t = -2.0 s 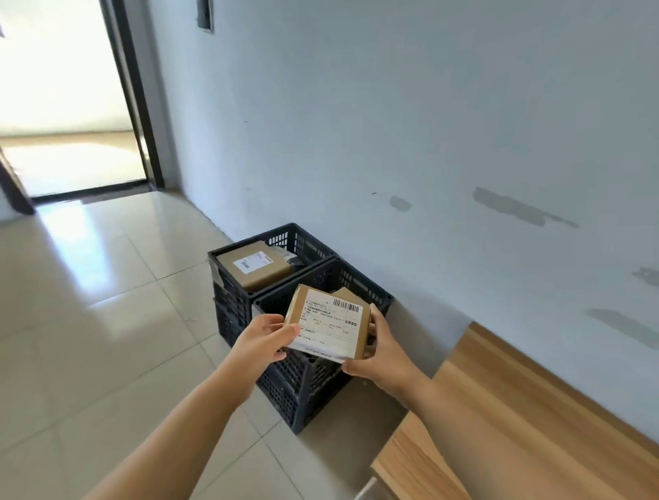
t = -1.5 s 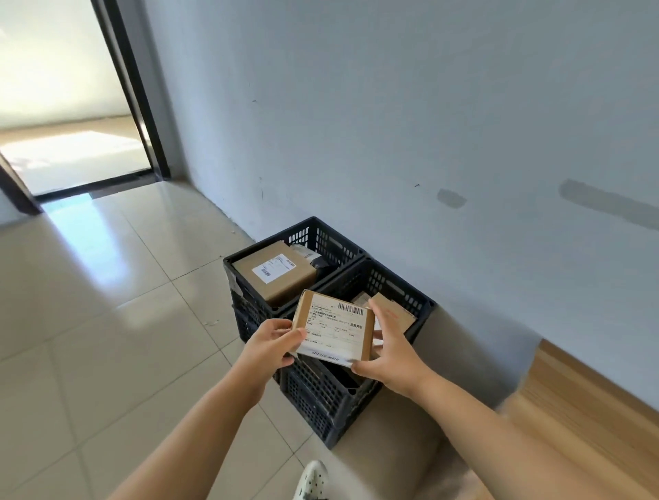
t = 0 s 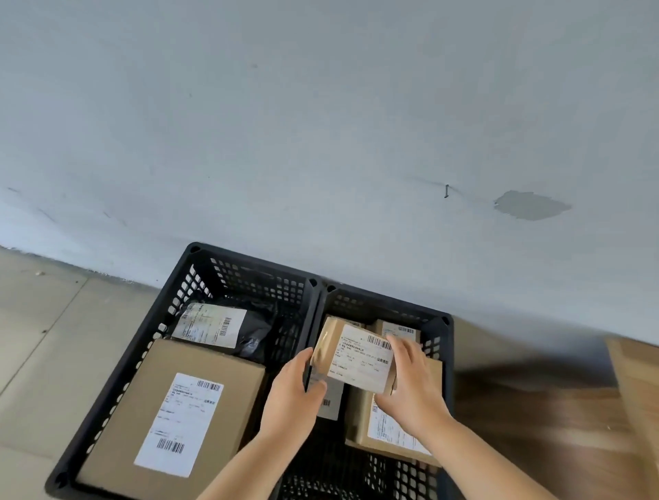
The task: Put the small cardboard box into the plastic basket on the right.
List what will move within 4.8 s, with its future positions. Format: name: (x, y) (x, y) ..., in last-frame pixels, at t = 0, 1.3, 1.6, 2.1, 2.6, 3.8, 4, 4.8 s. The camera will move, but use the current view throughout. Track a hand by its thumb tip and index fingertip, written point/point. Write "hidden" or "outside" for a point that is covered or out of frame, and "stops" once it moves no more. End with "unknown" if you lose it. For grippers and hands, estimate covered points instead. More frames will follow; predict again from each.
small cardboard box with white label: (356, 356) (347, 327) stops
left hand: (322, 375)/(312, 339) (337, 340)/(348, 302) (337, 338)/(349, 304) (336, 348)/(351, 313) (332, 345)/(349, 314) (337, 343)/(350, 314) (337, 344)/(351, 314) (384, 381)/(375, 385)
right hand: (369, 388)/(384, 329) (376, 371)/(385, 341) (373, 372)/(386, 350) (375, 363)/(385, 345) (389, 328)/(401, 330) (390, 334)/(388, 331) (385, 331)/(389, 331) (396, 396)/(405, 373)

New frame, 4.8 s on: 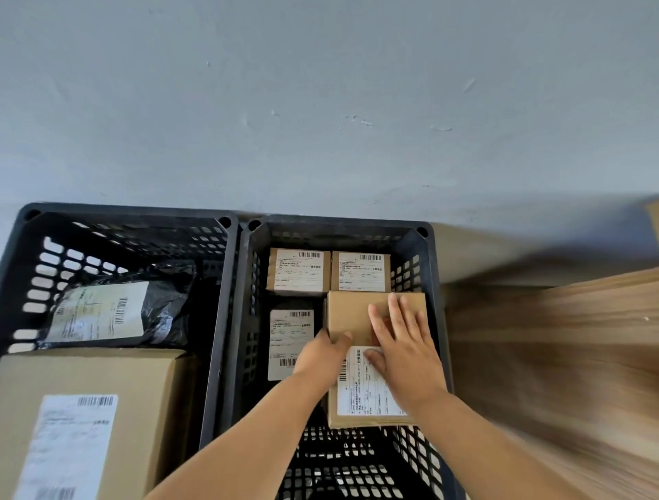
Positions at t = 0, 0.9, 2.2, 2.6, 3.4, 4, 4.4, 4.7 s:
medium cardboard box with red lettering: (377, 358) (389, 349) stops
left hand: (348, 331)/(340, 337) outside/(555, 387) unknown
right hand: (367, 347)/(378, 313) outside unknown

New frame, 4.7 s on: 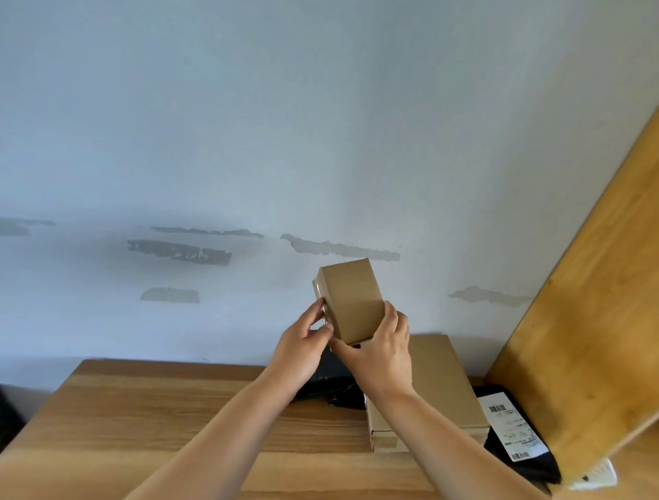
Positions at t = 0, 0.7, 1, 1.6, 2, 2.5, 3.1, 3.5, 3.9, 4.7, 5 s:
small cardboard box with white label: (350, 300) (309, 274) (303, 278) (306, 266) (320, 267) (322, 294) (307, 342) (220, 387) outside outside outside
left hand: (328, 321)/(326, 292) (275, 283)/(276, 261) (263, 287)/(256, 253) (266, 288)/(268, 253) (282, 290)/(274, 273) (284, 298)/(270, 277) (277, 329)/(253, 302) (161, 419)/(144, 394) outside outside outside
right hand: (330, 336)/(385, 297) (356, 270)/(333, 268) (348, 273)/(327, 275) (327, 299)/(336, 277) (323, 304)/(366, 261) (339, 350)/(368, 248) (333, 385)/(341, 295) (243, 432)/(252, 339) outside/(8, 431) outside outside

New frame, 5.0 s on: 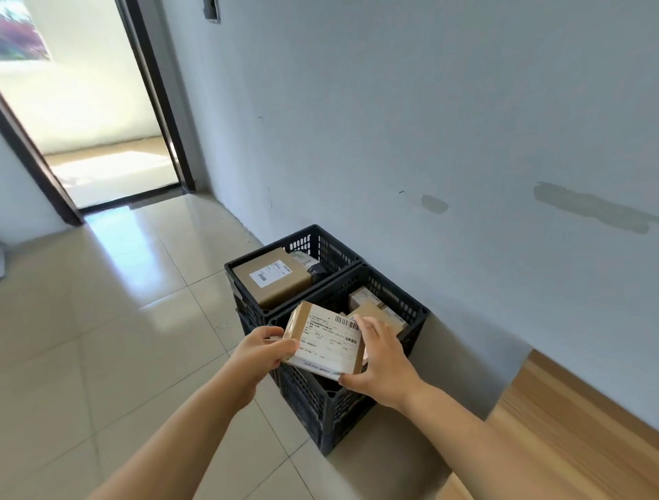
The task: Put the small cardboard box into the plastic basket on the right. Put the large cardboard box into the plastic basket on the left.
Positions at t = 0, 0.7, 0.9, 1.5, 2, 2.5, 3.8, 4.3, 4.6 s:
small cardboard box with white label: (324, 341) (358, 290) (364, 285) (387, 296) (392, 310) (392, 315) (390, 312) (390, 312) hidden
left hand: (298, 346)/(287, 335) (338, 268)/(336, 265) (344, 261)/(344, 260) (364, 275)/(373, 274) (373, 294)/(377, 289) (373, 301)/(377, 297) (388, 257)/(398, 259) (509, 407)/(520, 416) outside
right hand: (332, 372)/(353, 309) (349, 290)/(377, 263) (352, 279)/(380, 258) (383, 291)/(403, 273) (394, 305)/(406, 292) (394, 307)/(397, 302) (413, 278)/(425, 274) outside/(574, 491) outside

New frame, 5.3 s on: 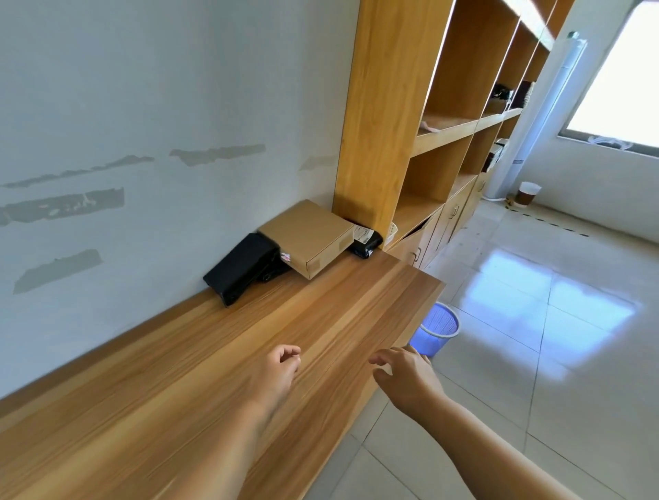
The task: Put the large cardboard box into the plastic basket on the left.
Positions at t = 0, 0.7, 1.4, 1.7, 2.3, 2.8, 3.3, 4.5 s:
large flat square cardboard box: (307, 237) (307, 237) (305, 237) (306, 238) (303, 200) (264, 153) (264, 131) (252, 133)
left hand: (296, 358)/(304, 352) (301, 278)/(305, 275) (308, 251)/(289, 252) (313, 250)/(299, 250) (310, 208)/(290, 205) (268, 168)/(239, 147) (242, 141)/(245, 133) (254, 155)/(239, 125)
right hand: (377, 364)/(368, 355) (362, 263)/(354, 263) (342, 220)/(340, 209) (343, 223)/(341, 222) (354, 204)/(347, 194) (333, 157)/(324, 145) (341, 107)/(323, 133) (329, 141)/(319, 122)

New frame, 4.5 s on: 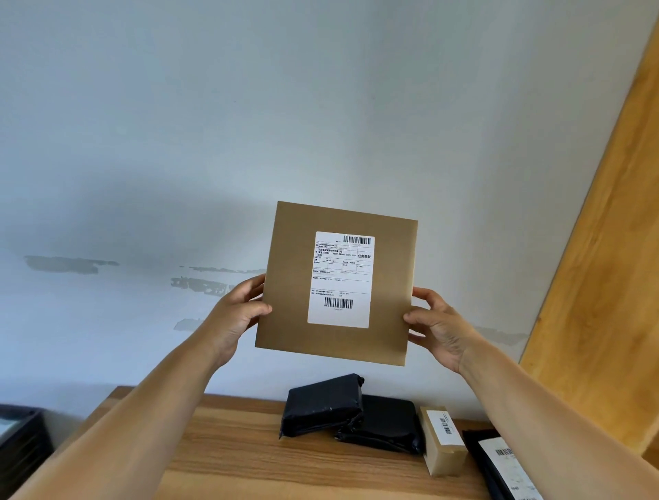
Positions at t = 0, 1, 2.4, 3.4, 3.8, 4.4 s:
large flat square cardboard box: (338, 282) (191, 406) outside outside outside outside
left hand: (267, 309)/(274, 276) (87, 499)/(94, 430) outside outside outside outside
right hand: (402, 322)/(402, 295) (275, 418)/(263, 385) outside outside outside outside

